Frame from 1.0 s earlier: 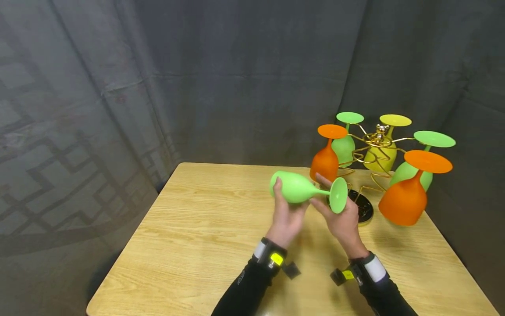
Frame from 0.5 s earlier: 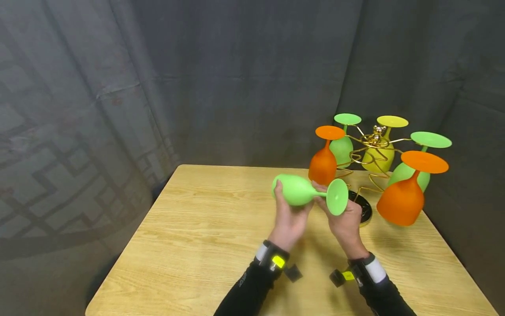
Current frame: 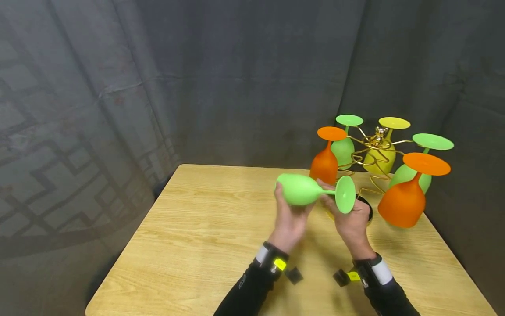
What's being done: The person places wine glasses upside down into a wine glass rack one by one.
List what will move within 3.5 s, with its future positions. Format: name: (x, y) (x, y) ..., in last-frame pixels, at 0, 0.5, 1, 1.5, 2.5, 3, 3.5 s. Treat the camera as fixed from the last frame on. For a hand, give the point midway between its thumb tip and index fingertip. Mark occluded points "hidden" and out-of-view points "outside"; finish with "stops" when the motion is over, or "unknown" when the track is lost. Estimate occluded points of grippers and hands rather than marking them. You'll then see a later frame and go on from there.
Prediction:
green plastic wine glass: (310, 191) (317, 194) (324, 196) (326, 196) (325, 193) (328, 180) (334, 174)
left hand: (288, 180) (287, 181) (301, 185) (320, 201) (326, 201) (330, 189) (337, 182)
right hand: (327, 194) (334, 192) (336, 190) (336, 188) (334, 185) (340, 186) (345, 182)

